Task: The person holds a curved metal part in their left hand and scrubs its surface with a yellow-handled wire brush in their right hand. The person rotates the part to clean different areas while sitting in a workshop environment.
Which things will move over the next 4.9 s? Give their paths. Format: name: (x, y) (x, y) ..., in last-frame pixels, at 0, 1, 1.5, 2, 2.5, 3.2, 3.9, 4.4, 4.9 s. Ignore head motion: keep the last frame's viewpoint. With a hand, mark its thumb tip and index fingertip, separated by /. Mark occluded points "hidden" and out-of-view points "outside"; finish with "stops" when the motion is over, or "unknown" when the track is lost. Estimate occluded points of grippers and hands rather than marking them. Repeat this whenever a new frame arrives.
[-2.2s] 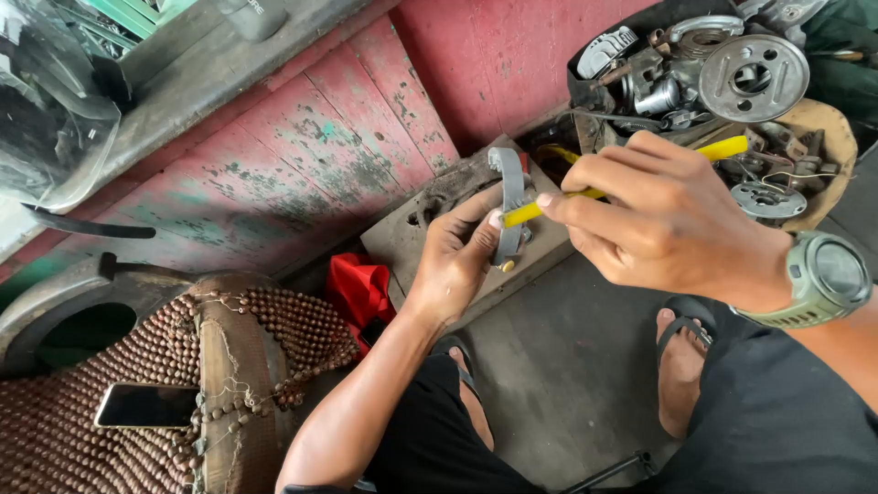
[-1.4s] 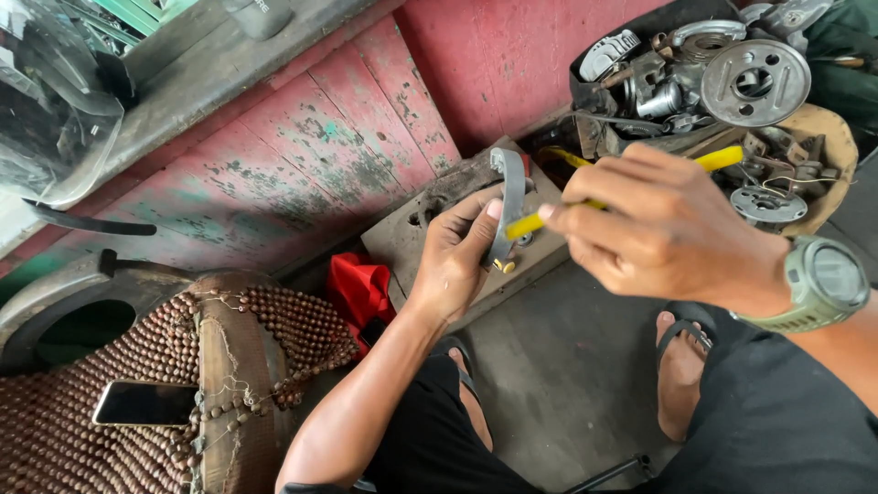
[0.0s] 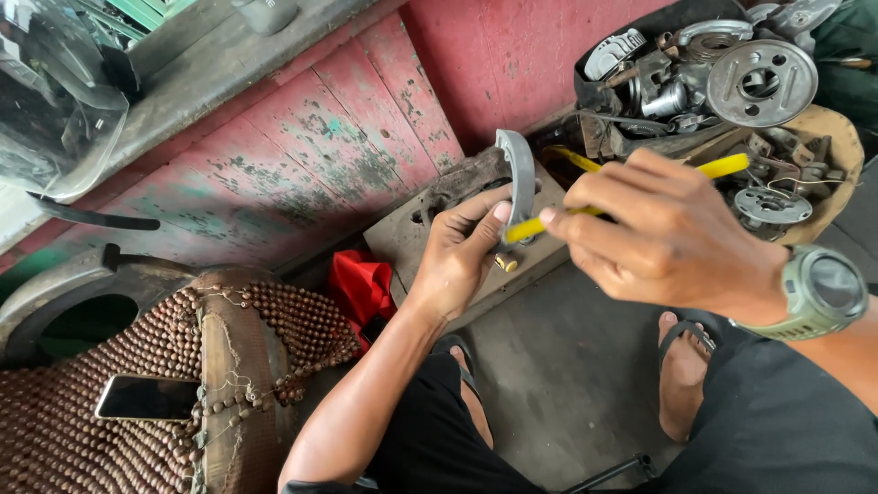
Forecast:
curved gray metal brake shoe: (523, 184) (531, 175) (535, 185) (505, 198) (493, 186) (497, 193) (504, 202) (519, 216) (506, 209)
yellow-handled wire brush: (626, 199) (630, 195) (644, 173) (633, 202) (621, 236) (614, 238) (617, 237) (615, 237) (620, 230)
left hand: (507, 208)/(528, 190) (517, 220)/(535, 193) (517, 226)/(535, 206) (515, 220)/(523, 225) (502, 207)/(501, 196) (506, 212)/(518, 192) (512, 217)/(526, 203) (531, 234)/(539, 225) (519, 227)/(522, 212)
right hand: (559, 220)/(561, 227) (567, 216)/(568, 226) (578, 183)/(579, 191) (572, 206)/(582, 215) (564, 219)/(576, 227) (552, 229)/(579, 245) (559, 231)/(572, 243) (550, 235)/(577, 249) (557, 226)/(579, 241)

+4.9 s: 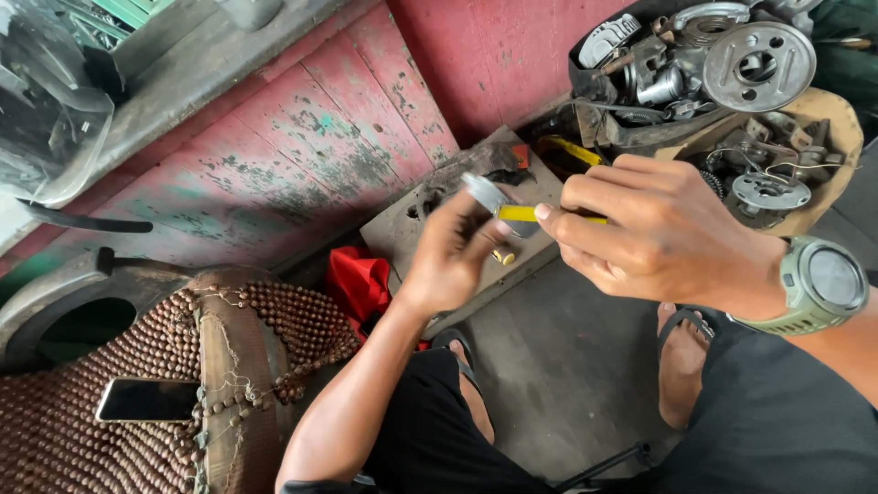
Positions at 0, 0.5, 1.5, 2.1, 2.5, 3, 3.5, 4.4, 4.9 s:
curved gray metal brake shoe: (497, 202) (495, 197) (498, 203) (512, 207) (514, 209) (506, 205) (491, 201) (524, 222) (495, 203)
left hand: (510, 220)/(513, 205) (505, 216)/(512, 198) (512, 223)/(518, 205) (524, 230)/(530, 219) (525, 229)/(533, 218) (520, 227)/(528, 218) (503, 214)/(511, 198) (532, 240)/(535, 229) (511, 220)/(516, 207)

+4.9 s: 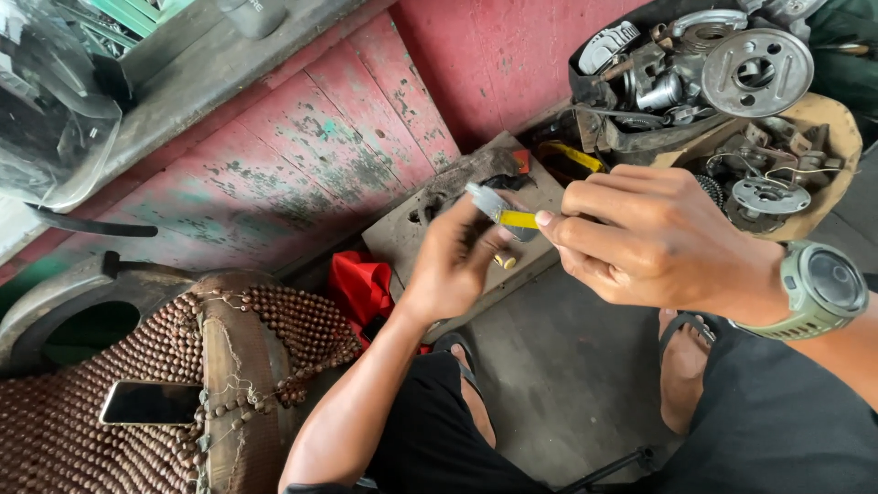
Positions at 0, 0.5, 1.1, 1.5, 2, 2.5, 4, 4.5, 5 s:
curved gray metal brake shoe: (497, 209) (509, 215) (467, 200) (466, 200) (465, 190) (491, 194) (513, 202) stops
yellow-handled wire brush: (613, 232) (613, 236) (629, 220) (624, 221) (613, 231) (630, 177) (638, 177) (623, 196) (636, 181)
left hand: (512, 225)/(517, 212) (522, 236)/(531, 222) (482, 207)/(491, 198) (475, 212)/(484, 199) (471, 202)/(486, 178) (494, 213)/(514, 171) (511, 223)/(529, 187) stops
right hand: (546, 224)/(579, 244) (542, 230)/(582, 249) (560, 219)/(588, 242) (561, 201)/(578, 211) (543, 226)/(569, 240) (563, 184)/(566, 185) (566, 194)/(569, 207) (560, 224)/(551, 230) (567, 201)/(565, 215)

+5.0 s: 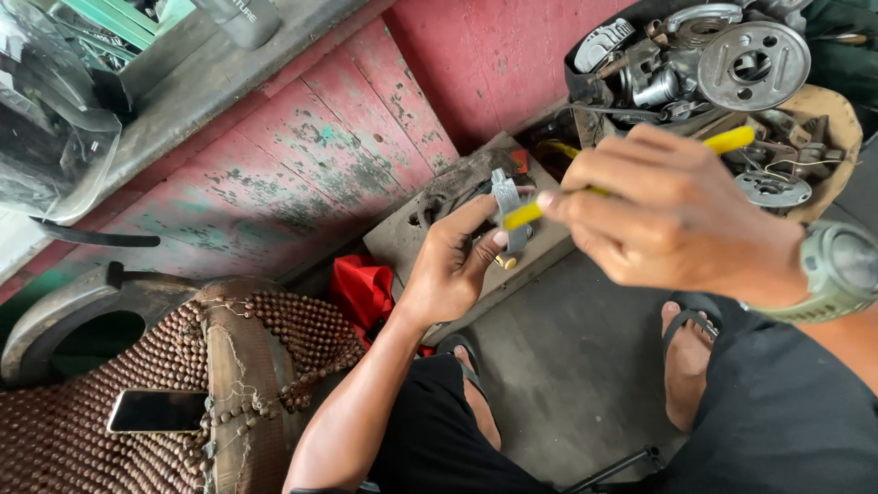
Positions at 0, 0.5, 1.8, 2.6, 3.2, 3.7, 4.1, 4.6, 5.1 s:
curved gray metal brake shoe: (510, 207) (518, 215) (522, 216) (521, 217) (519, 213) (527, 219) (529, 224) (538, 234) (519, 211)
yellow-handled wire brush: (627, 180) (640, 165) (627, 189) (630, 184) (626, 185) (647, 162) (642, 170) (664, 136) (615, 183)
left hand: (509, 228)/(527, 192) (517, 232)/(532, 225) (518, 235)/(532, 214) (520, 236)/(534, 225) (516, 232)/(531, 204) (521, 237)/(532, 233) (524, 240)/(541, 222) (528, 250)/(540, 224) (525, 229)/(510, 231)
right hand: (560, 201)/(557, 215) (560, 184)/(575, 198) (556, 213)/(563, 229) (559, 205)/(562, 219) (559, 207)/(564, 226) (568, 176)/(586, 191) (566, 186)/(575, 200) (582, 140)/(597, 156) (581, 167)/(563, 163)

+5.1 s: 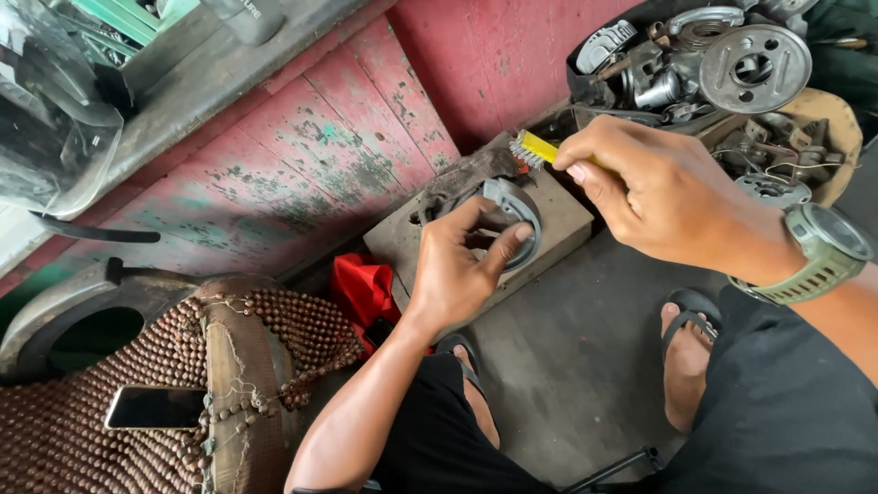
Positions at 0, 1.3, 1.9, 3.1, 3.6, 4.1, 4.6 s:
curved gray metal brake shoe: (521, 210) (471, 196) (518, 209) (480, 205) (492, 203) (521, 215) (483, 208)
yellow-handled wire brush: (617, 182) (600, 236) (602, 241) (603, 242) (599, 247) stops
left hand: (527, 228)/(512, 231) (482, 205)/(488, 188) (523, 220)/(535, 202) (497, 215)/(497, 195) (497, 217)/(504, 200) (524, 228)/(527, 205) (481, 213)/(490, 193)
right hand: (583, 166)/(565, 162) (553, 219)/(574, 237) (543, 232)/(568, 242) (555, 227)/(558, 221) (547, 241)/(549, 236) (543, 249)/(553, 247) (539, 249)/(562, 253)

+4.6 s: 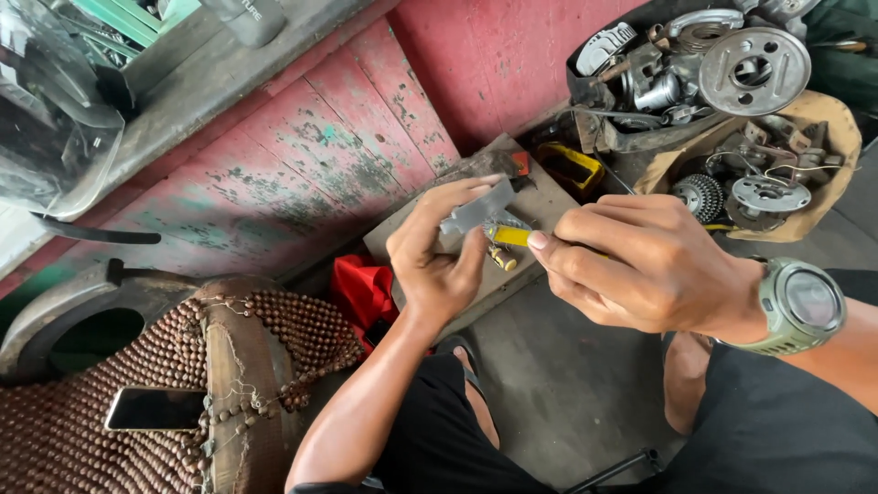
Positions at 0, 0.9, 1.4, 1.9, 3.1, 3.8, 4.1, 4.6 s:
curved gray metal brake shoe: (480, 209) (491, 210) (501, 200) (535, 177) (507, 193) stops
yellow-handled wire brush: (598, 252) (602, 247) (608, 177) (584, 166) (594, 182) (617, 167) (624, 164) (613, 181)
left hand: (478, 214)/(488, 194) (499, 217)/(492, 194) (492, 217)/(496, 197) (536, 232)/(529, 219) (490, 207)/(498, 168) (506, 210)/(512, 184) (506, 214)/(514, 183) (503, 207)/(512, 176)
right hand: (535, 250)/(559, 253) (539, 247)/(551, 236) (567, 176)/(563, 156) (560, 172)/(553, 153) (548, 224)/(557, 222) (553, 208)/(562, 224) (560, 200)/(559, 221) (556, 221)/(550, 233)

